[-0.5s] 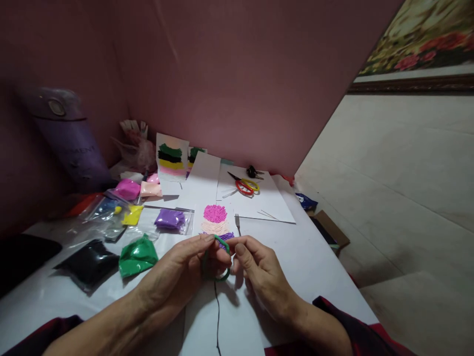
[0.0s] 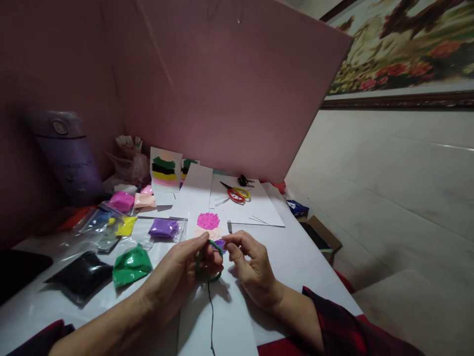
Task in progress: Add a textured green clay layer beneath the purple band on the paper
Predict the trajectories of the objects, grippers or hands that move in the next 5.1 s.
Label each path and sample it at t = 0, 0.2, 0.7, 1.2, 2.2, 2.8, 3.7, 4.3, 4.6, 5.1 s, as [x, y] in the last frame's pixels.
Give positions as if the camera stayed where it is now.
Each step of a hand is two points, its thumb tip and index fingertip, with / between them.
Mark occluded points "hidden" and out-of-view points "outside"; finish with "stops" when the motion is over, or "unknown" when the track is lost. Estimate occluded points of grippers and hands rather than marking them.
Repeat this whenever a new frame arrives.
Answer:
piece of green clay: [210, 255] [214, 250] [215, 237] [216, 233] [197, 241] [205, 234] [186, 238] [188, 247] [192, 247] [193, 237]
left hand: [213, 234]/[218, 253] [216, 227]/[226, 240] [210, 219]/[223, 226] [222, 246]/[224, 236] [211, 233]/[214, 219] [210, 242]/[229, 233] [200, 213]/[213, 217] [194, 237]/[218, 221] [207, 244]/[226, 229] [202, 240]/[221, 223]
right hand: [228, 243]/[221, 242] [242, 233]/[231, 232] [221, 237]/[224, 239] [221, 242]/[218, 247] [238, 226]/[231, 227] [230, 227]/[227, 234] [221, 233]/[222, 242] [219, 236]/[219, 245] [219, 237]/[218, 246] [216, 251]/[209, 253]

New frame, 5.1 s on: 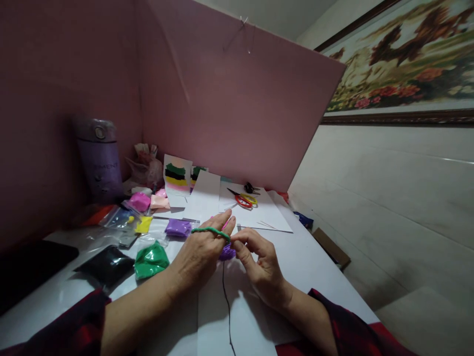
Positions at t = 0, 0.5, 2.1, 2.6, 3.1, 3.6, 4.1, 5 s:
piece of green clay: [213, 231] [212, 231] [199, 239] [208, 239] [202, 240] [202, 240] [199, 245] [196, 236]
right hand: [236, 244]/[228, 246] [237, 253]/[228, 241] [201, 341]/[194, 268] [238, 264]/[227, 247] [219, 285]/[209, 252] [213, 300]/[210, 247] [216, 322]/[207, 265] [215, 284]/[206, 256]

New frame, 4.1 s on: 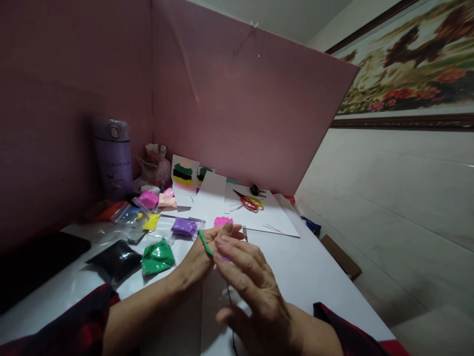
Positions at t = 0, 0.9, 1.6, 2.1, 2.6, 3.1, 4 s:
piece of green clay: [205, 243] [202, 234] [205, 237] [205, 240] [194, 257] [189, 261] [170, 285]
left hand: [232, 221]/[243, 229] [217, 200]/[230, 206] [229, 218]/[233, 216] [238, 223]/[242, 228] [243, 251]/[251, 239] [251, 258]/[253, 242] [231, 228]/[232, 217]
right hand: [221, 322]/[213, 263] [219, 284]/[211, 255] [224, 282]/[213, 268] [227, 289]/[212, 266] [207, 342]/[197, 286] outside/[186, 309] [214, 300]/[204, 297]

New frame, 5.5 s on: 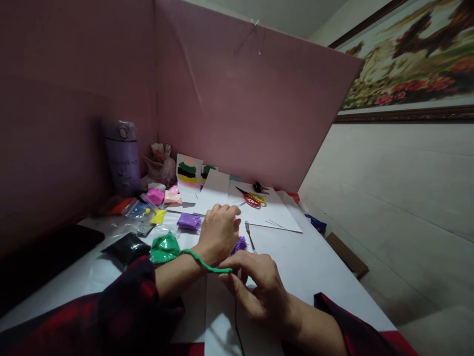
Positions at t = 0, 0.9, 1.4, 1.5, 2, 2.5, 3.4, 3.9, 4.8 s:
piece of green clay: [205, 264] [216, 243] [212, 263] [203, 263] [228, 255] [244, 232] [243, 233] [229, 231] [241, 234]
left hand: [236, 218]/[240, 217] [247, 236]/[244, 242] [248, 248]/[250, 249] [249, 249]/[250, 251] [241, 243]/[244, 246] [247, 213]/[252, 243] [243, 226]/[247, 225] [245, 225]/[238, 224] [245, 229]/[242, 226]
right hand: [224, 276]/[219, 276] [252, 233]/[248, 246] [245, 252]/[236, 255] [227, 264]/[221, 264] [247, 250]/[238, 251] [248, 227]/[248, 232] [244, 233]/[241, 234] [240, 235]/[238, 230] [247, 228]/[243, 232]

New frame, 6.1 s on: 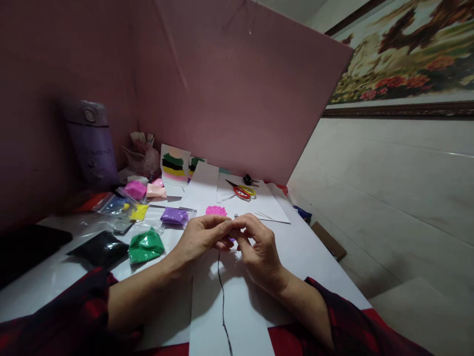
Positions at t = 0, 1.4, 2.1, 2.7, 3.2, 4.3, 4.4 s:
piece of green clay: hidden [206, 206] [201, 210] [208, 207] [221, 218] [226, 227] [227, 228]
left hand: [237, 220]/[237, 224] [220, 204]/[214, 199] [217, 204]/[214, 209] [220, 205]/[216, 201] [227, 207]/[227, 216] [234, 216]/[238, 221] [235, 220]/[239, 221]
right hand: [235, 228]/[228, 231] [242, 222]/[236, 221] [245, 220]/[239, 219] [244, 220]/[238, 219] [244, 220]/[238, 220] stops

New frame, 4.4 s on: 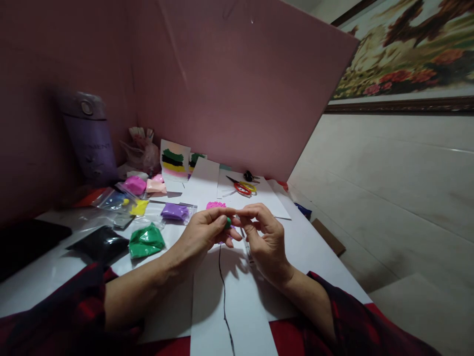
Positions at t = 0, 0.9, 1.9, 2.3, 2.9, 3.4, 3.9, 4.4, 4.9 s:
left hand: [235, 214]/[240, 215] [237, 218]/[234, 218] [213, 200]/[214, 205] [221, 202]/[217, 204] [236, 217]/[226, 217] [234, 213]/[226, 221] [234, 209]/[229, 224] [233, 209]/[232, 223] [233, 208]/[233, 222]

